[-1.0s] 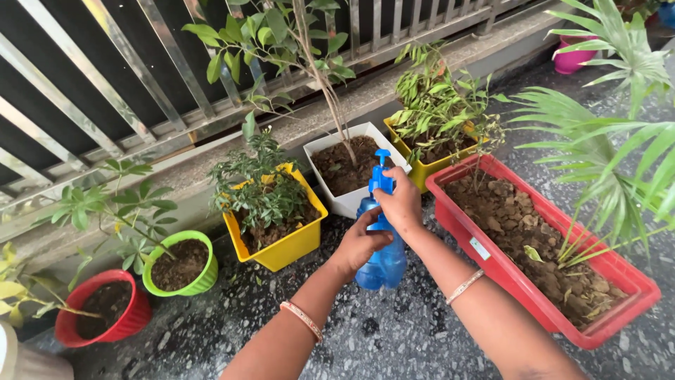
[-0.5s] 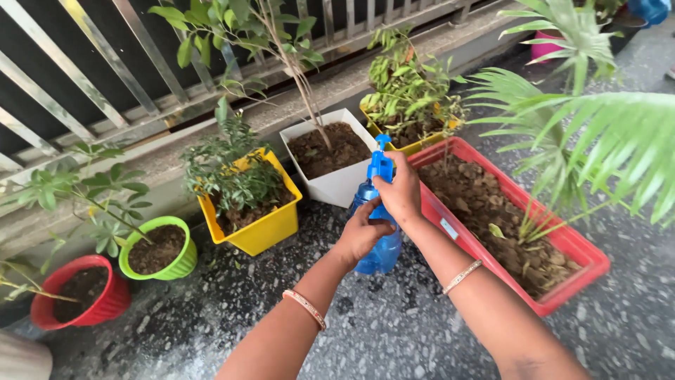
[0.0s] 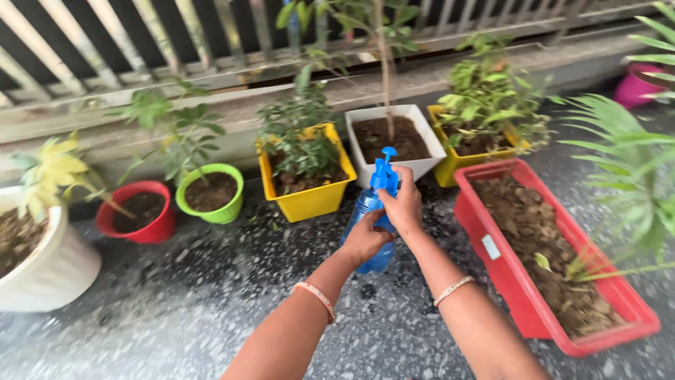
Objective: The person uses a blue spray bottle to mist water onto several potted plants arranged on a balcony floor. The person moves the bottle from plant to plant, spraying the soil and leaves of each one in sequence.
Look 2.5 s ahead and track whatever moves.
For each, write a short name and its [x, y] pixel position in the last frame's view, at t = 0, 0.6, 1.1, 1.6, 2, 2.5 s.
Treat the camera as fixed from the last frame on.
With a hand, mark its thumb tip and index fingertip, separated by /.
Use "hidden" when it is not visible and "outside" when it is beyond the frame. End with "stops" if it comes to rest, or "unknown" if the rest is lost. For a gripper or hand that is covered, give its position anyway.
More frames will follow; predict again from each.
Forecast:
blue spray bottle: [374, 216] [341, 222] [319, 231] [301, 242] [253, 250] [231, 244]
left hand: [392, 238]/[386, 211] [360, 256]/[350, 215] [334, 236]/[323, 217] [301, 231]/[298, 224] [245, 210]/[246, 228] [224, 217]/[230, 229]
right hand: [381, 190]/[394, 170] [344, 198]/[351, 183] [323, 203]/[332, 190] [297, 216]/[305, 199] [245, 232]/[249, 206] [229, 253]/[225, 215]

